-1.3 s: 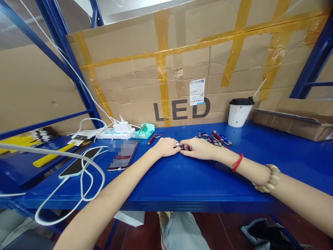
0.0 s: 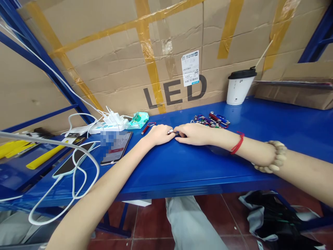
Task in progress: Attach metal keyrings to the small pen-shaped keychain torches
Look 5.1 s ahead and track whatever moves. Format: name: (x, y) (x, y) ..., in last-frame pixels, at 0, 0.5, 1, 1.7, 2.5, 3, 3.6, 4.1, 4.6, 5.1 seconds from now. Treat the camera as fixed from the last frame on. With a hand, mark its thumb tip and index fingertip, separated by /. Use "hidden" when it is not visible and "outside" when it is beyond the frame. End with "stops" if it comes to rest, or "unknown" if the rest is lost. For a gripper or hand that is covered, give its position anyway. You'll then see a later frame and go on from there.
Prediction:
silver pen-shaped torch: (171, 131) (171, 131) (170, 131) (170, 131) (171, 132) (171, 131) (155, 121) (159, 124) (164, 127) (169, 130)
left hand: (174, 133)/(171, 137) (174, 132)/(171, 137) (173, 132)/(170, 137) (173, 132)/(170, 136) (174, 133)/(170, 138) (174, 132)/(169, 138) (159, 118)/(160, 128) (164, 125)/(162, 125) (162, 125)/(164, 123) (171, 130)/(174, 131)
right hand: (177, 139)/(179, 138) (176, 138)/(176, 136) (178, 138)/(177, 137) (178, 139)/(178, 138) (176, 140)/(179, 140) (176, 138)/(180, 140) (178, 134)/(177, 135) (178, 135)/(176, 136) (181, 132)/(180, 133) (179, 131)/(178, 131)

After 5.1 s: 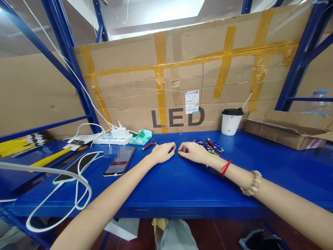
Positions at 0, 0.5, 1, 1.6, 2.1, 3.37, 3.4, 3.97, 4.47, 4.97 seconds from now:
silver pen-shaped torch: (171, 149) hidden hidden hidden hidden (171, 151) (171, 151) (170, 150) (171, 147) (160, 139)
small silver end cap: hidden hidden (180, 151) (179, 153) hidden (193, 152) stops
left hand: (173, 150)/(175, 151) (178, 149)/(174, 152) (168, 143)/(166, 144) (175, 145)/(174, 145) (176, 148)/(173, 147) (176, 148)/(168, 155) (176, 148)/(168, 155) (174, 150)/(168, 157) (176, 147)/(172, 156) (164, 137)/(165, 145)
right hand: (180, 151)/(179, 151) (182, 144)/(182, 143) (180, 146)/(181, 143) (179, 155)/(178, 153) (197, 138)/(197, 137) (195, 148)/(195, 147) (195, 148)/(195, 147) (176, 144)/(175, 143) (174, 144)/(172, 145) (178, 139)/(174, 134)

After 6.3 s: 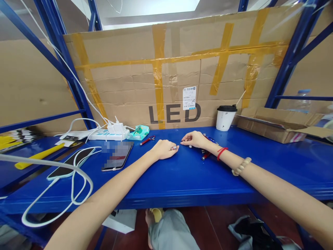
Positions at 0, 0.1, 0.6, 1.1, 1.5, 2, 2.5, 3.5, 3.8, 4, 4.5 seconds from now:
silver pen-shaped torch: (174, 147) (174, 148) (172, 144) (168, 143) (170, 143) (171, 146) (173, 145) (160, 134) (159, 137) (159, 136) (166, 141)
metal keyring with clasp: hidden hidden hidden hidden hidden hidden hidden hidden hidden (182, 139) (175, 138)
left hand: (178, 147)/(171, 153) (179, 147)/(172, 154) (173, 144)/(169, 149) (169, 142)/(167, 148) (170, 143)/(168, 149) (171, 146)/(169, 150) (172, 146)/(169, 150) (167, 131)/(167, 138) (168, 133)/(169, 135) (169, 132)/(169, 135) (174, 133)/(175, 140)
right hand: (181, 143)/(183, 142) (180, 144)/(183, 142) (176, 138)/(174, 138) (175, 138)/(174, 138) (174, 143)/(174, 143) (174, 146)/(174, 147) (174, 147)/(176, 150) (190, 144)/(187, 142) (187, 145)/(185, 143) (184, 141)/(181, 139) (179, 135)/(176, 133)

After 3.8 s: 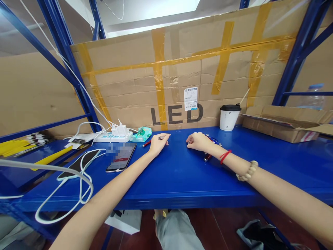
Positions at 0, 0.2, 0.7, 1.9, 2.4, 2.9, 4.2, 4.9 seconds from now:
silver pen-shaped torch: (161, 138) (161, 138) (168, 143) (170, 144) (169, 146) (173, 141) (173, 139) (173, 143)
metal keyring with clasp: hidden (184, 140) (177, 139) (175, 136) (173, 138) (168, 137) (169, 138) (173, 138)
left hand: (170, 135)/(171, 136) (171, 133)/(171, 136) (175, 134)/(177, 142) (177, 134)/(174, 142) (178, 136)/(176, 147) (174, 135)/(169, 142) (174, 136)/(172, 146) (174, 142)/(171, 150)
right hand: (189, 146)/(187, 144) (186, 142)/(183, 140) (181, 137)/(177, 134) (177, 139)/(174, 139) (175, 139)/(174, 139) (176, 145)/(172, 141) (178, 140)/(182, 146) (175, 141)/(173, 142)

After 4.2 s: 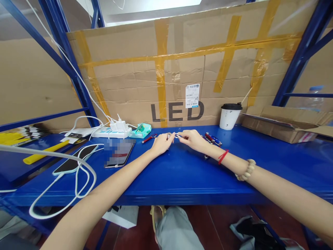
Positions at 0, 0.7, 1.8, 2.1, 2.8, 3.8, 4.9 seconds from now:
silver pen-shaped torch: (173, 136) (172, 140) (155, 140) (150, 140) stops
red pen-shaped torch: hidden hidden hidden hidden (194, 148) (171, 144) (173, 143)
left hand: (175, 133)/(172, 143) (174, 139)/(171, 147) (166, 139)/(167, 138) (173, 143)/(174, 144) (170, 144)/(172, 144) (174, 144)/(166, 150) (177, 146)/(168, 145)
right hand: (178, 137)/(182, 143) (175, 138)/(173, 139) (191, 140)/(202, 144) (190, 150)/(193, 146) (195, 153)/(190, 151) (183, 135)/(183, 134) (192, 141)/(191, 141)

